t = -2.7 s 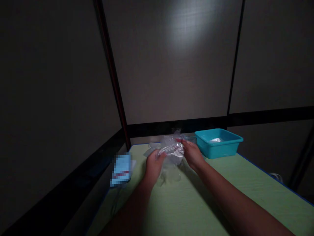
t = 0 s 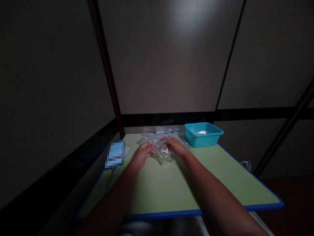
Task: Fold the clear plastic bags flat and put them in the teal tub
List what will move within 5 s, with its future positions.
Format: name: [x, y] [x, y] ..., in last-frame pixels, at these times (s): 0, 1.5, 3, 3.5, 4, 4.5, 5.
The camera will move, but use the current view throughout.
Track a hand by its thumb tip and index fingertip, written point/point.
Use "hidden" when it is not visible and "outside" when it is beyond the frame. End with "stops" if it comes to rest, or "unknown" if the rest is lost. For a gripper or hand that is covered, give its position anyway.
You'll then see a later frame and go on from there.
clear plastic bag: [161, 150] [169, 168] [162, 185] [166, 185] [166, 182] [165, 175] [164, 176]
left hand: [155, 144]/[155, 145] [155, 158]/[157, 157] [152, 164]/[150, 166] [159, 169]/[160, 164] [158, 192]/[157, 170] [156, 154]/[153, 142] [126, 138]/[143, 132]
right hand: [165, 139]/[162, 145] [169, 146]/[172, 149] [166, 152]/[167, 149] [163, 158]/[166, 160] [165, 151]/[167, 154] [171, 143]/[171, 145] [189, 133]/[176, 129]

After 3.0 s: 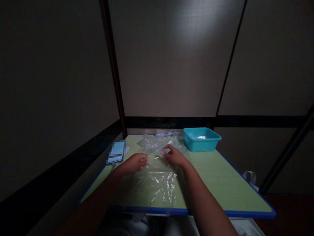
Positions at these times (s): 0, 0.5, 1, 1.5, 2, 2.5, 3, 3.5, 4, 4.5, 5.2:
clear plastic bag: [156, 184] [159, 184] [160, 182] [160, 175] [158, 175] [154, 177] [156, 178] [154, 181] [157, 177] [159, 170] [159, 170]
left hand: [148, 163]/[146, 165] [154, 168]/[156, 164] [152, 190]/[153, 170] [152, 154]/[151, 143] [126, 138]/[142, 133] [134, 139]/[144, 140] [152, 174]/[152, 160] [149, 181]/[151, 164] [146, 201]/[152, 198] [151, 168]/[149, 171] [150, 167]/[147, 170]
right hand: [163, 153]/[164, 150] [160, 159]/[162, 161] [162, 152]/[164, 155] [168, 145]/[169, 147] [185, 136]/[174, 132] [161, 158]/[162, 155] [161, 153]/[159, 147] [155, 160]/[155, 152] [162, 152]/[163, 156] [159, 158]/[163, 165] [165, 180]/[162, 177]

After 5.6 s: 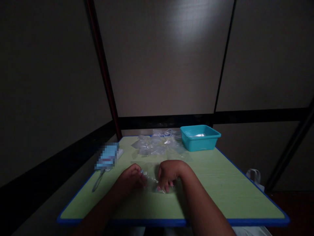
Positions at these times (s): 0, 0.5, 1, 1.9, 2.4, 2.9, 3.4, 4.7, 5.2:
clear plastic bag: [153, 177] [155, 179] [155, 179] [155, 178] [157, 178] [156, 178] [153, 180] [109, 192] [109, 192]
left hand: [142, 171]/[141, 174] [148, 184]/[150, 180] [147, 181]/[147, 179] [145, 181]/[146, 178] [146, 185]/[145, 175] [144, 176]/[144, 168] [158, 181]/[154, 162] [158, 180]/[155, 161] [158, 182]/[156, 165]
right hand: [159, 191]/[163, 191] [160, 187]/[162, 188] [156, 179]/[160, 184] [159, 163]/[159, 166] [160, 157]/[162, 158] [159, 155]/[161, 156] [160, 148]/[159, 145] [163, 184]/[168, 164] [169, 180]/[171, 164]

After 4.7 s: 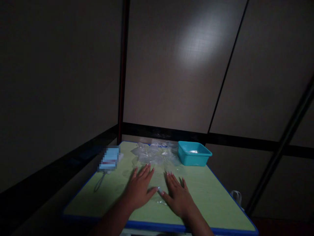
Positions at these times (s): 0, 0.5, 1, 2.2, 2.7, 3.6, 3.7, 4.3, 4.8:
left hand: [157, 188]/[155, 170] [156, 190]/[155, 174] [167, 194]/[165, 175] [138, 192]/[140, 174] [141, 202]/[149, 189] [138, 201]/[146, 181] [138, 201]/[146, 181] [139, 207]/[144, 185] [135, 194]/[141, 191]
right hand: [162, 192]/[166, 174] [166, 189]/[168, 175] [164, 195]/[168, 176] [165, 193]/[170, 173] [156, 228]/[153, 205] [154, 206]/[152, 198] [156, 206]/[152, 200] [165, 204]/[161, 207] [170, 213]/[167, 213]

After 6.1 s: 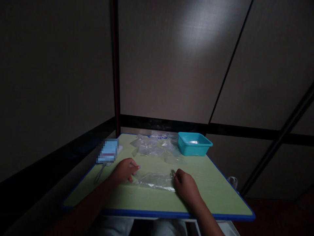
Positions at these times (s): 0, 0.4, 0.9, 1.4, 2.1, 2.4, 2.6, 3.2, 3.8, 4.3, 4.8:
clear plastic bag: [154, 180] [152, 179] [153, 178] [153, 177] [150, 177] [150, 177] [150, 177] [150, 177] [148, 181] [153, 181] [153, 181]
left hand: [140, 167]/[136, 167] [134, 168]/[136, 164] [135, 164]/[137, 160] [168, 202]/[167, 179] [169, 211]/[168, 184] [170, 211]/[166, 188] [167, 211]/[167, 187] [130, 182]/[131, 173] [126, 184]/[125, 185] [144, 186]/[147, 174] [183, 201]/[173, 177]
right hand: [176, 175]/[177, 180] [177, 175]/[177, 177] [177, 175]/[177, 175] [177, 174]/[177, 175] [181, 172]/[179, 166] [163, 183]/[161, 169] [164, 182]/[164, 169] [162, 183]/[162, 169] [165, 187]/[163, 171] [166, 186]/[164, 171] [169, 186]/[166, 172]

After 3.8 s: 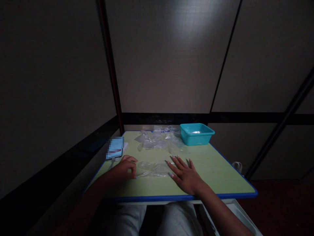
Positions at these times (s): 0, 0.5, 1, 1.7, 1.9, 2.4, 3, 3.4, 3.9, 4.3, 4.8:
left hand: [135, 175]/[135, 176] [152, 175]/[154, 165] [188, 185]/[178, 165] [150, 175]/[146, 163] [149, 173]/[144, 161] [180, 175]/[173, 162] [151, 170]/[150, 159] [149, 170]/[150, 159] [151, 170]/[150, 159] [155, 172]/[153, 159] [155, 173]/[156, 161]
right hand: [171, 174]/[168, 161] [172, 174]/[169, 161] [175, 174]/[171, 162] [174, 172]/[171, 160] [174, 172]/[171, 160] [175, 173]/[170, 161] [175, 172]/[171, 160] [156, 171]/[154, 158] [171, 171]/[172, 160] [181, 178]/[187, 165] [164, 174]/[167, 162]

